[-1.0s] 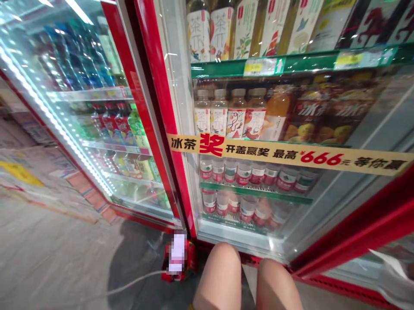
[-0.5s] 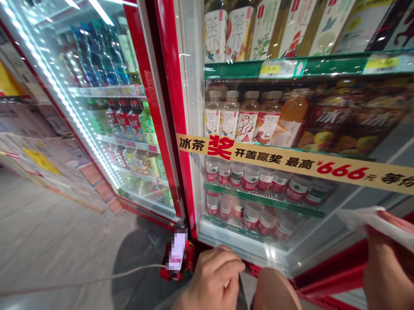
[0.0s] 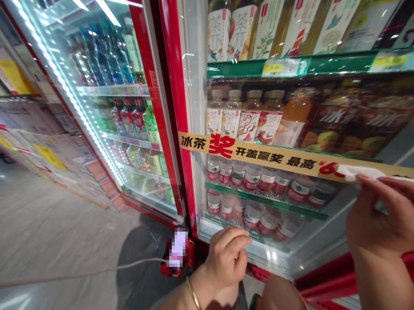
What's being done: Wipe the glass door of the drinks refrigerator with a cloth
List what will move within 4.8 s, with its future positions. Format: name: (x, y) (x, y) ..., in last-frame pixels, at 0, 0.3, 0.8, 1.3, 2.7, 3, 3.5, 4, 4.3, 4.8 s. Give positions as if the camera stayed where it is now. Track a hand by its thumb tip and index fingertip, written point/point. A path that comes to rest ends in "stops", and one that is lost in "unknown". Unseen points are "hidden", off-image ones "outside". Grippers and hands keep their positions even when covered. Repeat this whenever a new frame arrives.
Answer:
white wiping cloth: hidden outside outside outside (358, 143) outside outside (398, 128) outside outside
left hand: (240, 247)/(254, 242) (215, 200)/(218, 183) (233, 149)/(230, 125) (236, 130)/(234, 98) (258, 155)/(262, 129) (281, 154)/(287, 125) (280, 154)/(287, 125) (280, 154)/(288, 125) (239, 153)/(235, 130) (231, 154)/(228, 133)

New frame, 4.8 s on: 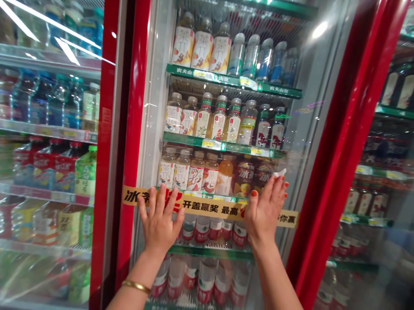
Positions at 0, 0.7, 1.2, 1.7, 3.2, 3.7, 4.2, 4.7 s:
white wiping cloth: (279, 179) (232, 182) (247, 181) (217, 176) (169, 151) (240, 185) (287, 230) (291, 246)
left hand: (180, 208)/(176, 191) (181, 208)/(175, 191) (181, 208)/(176, 190) (181, 208)/(176, 190) (174, 214)/(152, 195) (171, 209)/(162, 190) (205, 203)/(204, 184) (203, 210)/(203, 193)
right hand: (243, 198)/(262, 181) (238, 200)/(236, 189) (239, 199)/(243, 180) (206, 200)/(212, 178) (166, 171)/(156, 154) (225, 204)/(229, 185) (252, 238)/(273, 226) (251, 250)/(276, 242)

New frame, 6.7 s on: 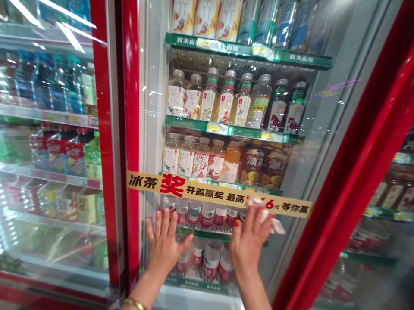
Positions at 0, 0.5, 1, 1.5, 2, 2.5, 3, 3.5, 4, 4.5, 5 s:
white wiping cloth: (267, 215) (264, 209) (264, 200) (237, 190) (182, 188) (175, 187) (247, 196) (276, 232) (271, 230) (262, 216) (257, 196)
left hand: (190, 231)/(174, 213) (185, 233)/(174, 216) (185, 233)/(174, 217) (184, 234)/(168, 218) (178, 234)/(152, 220) (177, 233)/(149, 223) (182, 235)/(153, 218) (197, 211)/(189, 193) (196, 212)/(189, 195) (205, 211)/(204, 196) (220, 208)/(219, 190)
right hand: (237, 227)/(250, 212) (230, 220)/(247, 206) (232, 212)/(246, 196) (209, 206)/(210, 187) (170, 214)/(163, 194) (163, 211)/(158, 190) (222, 212)/(231, 195) (241, 235)/(259, 224) (241, 238)/(263, 230) (234, 227)/(253, 213) (239, 213)/(251, 195)

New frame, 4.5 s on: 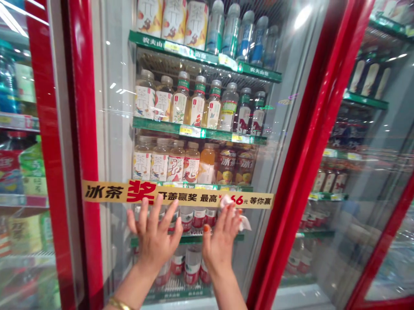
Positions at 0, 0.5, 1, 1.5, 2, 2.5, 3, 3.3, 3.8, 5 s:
white wiping cloth: (234, 213) (229, 194) (225, 200) (215, 222) (200, 248) (196, 258) (191, 263) (254, 267) (264, 211) (205, 188)
left hand: (180, 216)/(177, 200) (195, 211)/(193, 193) (195, 212)/(193, 193) unknown
right hand: (210, 227)/(227, 211) (214, 213)/(223, 194) (212, 215)/(221, 197) (204, 235)/(213, 217) (186, 260)/(194, 239) (181, 271)/(187, 250) (181, 279)/(185, 258) (226, 264)/(247, 258) (232, 218)/(251, 205) (187, 209)/(188, 182)

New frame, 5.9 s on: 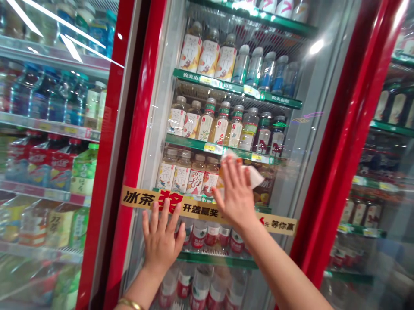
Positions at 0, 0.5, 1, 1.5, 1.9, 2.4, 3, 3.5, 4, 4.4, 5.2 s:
white wiping cloth: (242, 169) (222, 144) (205, 122) (192, 160) (286, 225) (283, 276) (275, 252) (270, 268) (259, 253) (264, 235) (244, 211)
left hand: (183, 223)/(179, 205) (183, 224)/(179, 205) (183, 224)/(179, 205) (167, 219)/(161, 202) (170, 218)/(163, 201) (174, 225)/(171, 207) (172, 226)/(171, 209) (174, 226)/(171, 209) (204, 236)/(214, 221) (208, 235)/(216, 220) (207, 234)/(215, 218)
right hand: (218, 189)/(227, 165) (197, 163)/(200, 140) (175, 146)/(176, 122) (172, 185)/(171, 161) (253, 220)/(274, 207) (253, 267)/(275, 258) (243, 252)/(261, 237) (241, 260)/(264, 252) (250, 263)/(259, 246) (280, 241)/(280, 229) (233, 229)/(251, 211)

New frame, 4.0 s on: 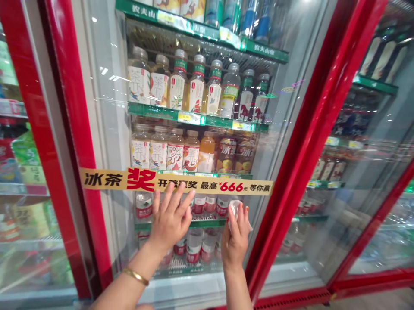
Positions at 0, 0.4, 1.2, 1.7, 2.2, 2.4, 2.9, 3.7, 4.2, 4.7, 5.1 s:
white wiping cloth: (238, 214) (243, 198) (224, 180) (222, 185) (226, 183) (248, 183) (225, 188) (229, 168) (229, 164) (203, 166) (197, 160)
left hand: (186, 208)/(191, 193) (190, 206)/(194, 191) (187, 205)/(193, 190) (183, 198)/(181, 181) (178, 200)/(177, 183) (173, 202)/(171, 186) (173, 202)/(172, 185) (175, 202)/(172, 185) (176, 202)/(172, 185) (150, 207)/(142, 192) (150, 208)/(143, 192)
right hand: (230, 223)/(238, 208) (256, 202)/(257, 191) (214, 197)/(230, 179) (206, 204)/(222, 183) (211, 200)/(215, 183) (245, 188)/(244, 188) (215, 195)/(217, 178) (218, 180)/(224, 160) (221, 173)/(230, 154) (195, 178)/(200, 157) (183, 176)/(184, 152)

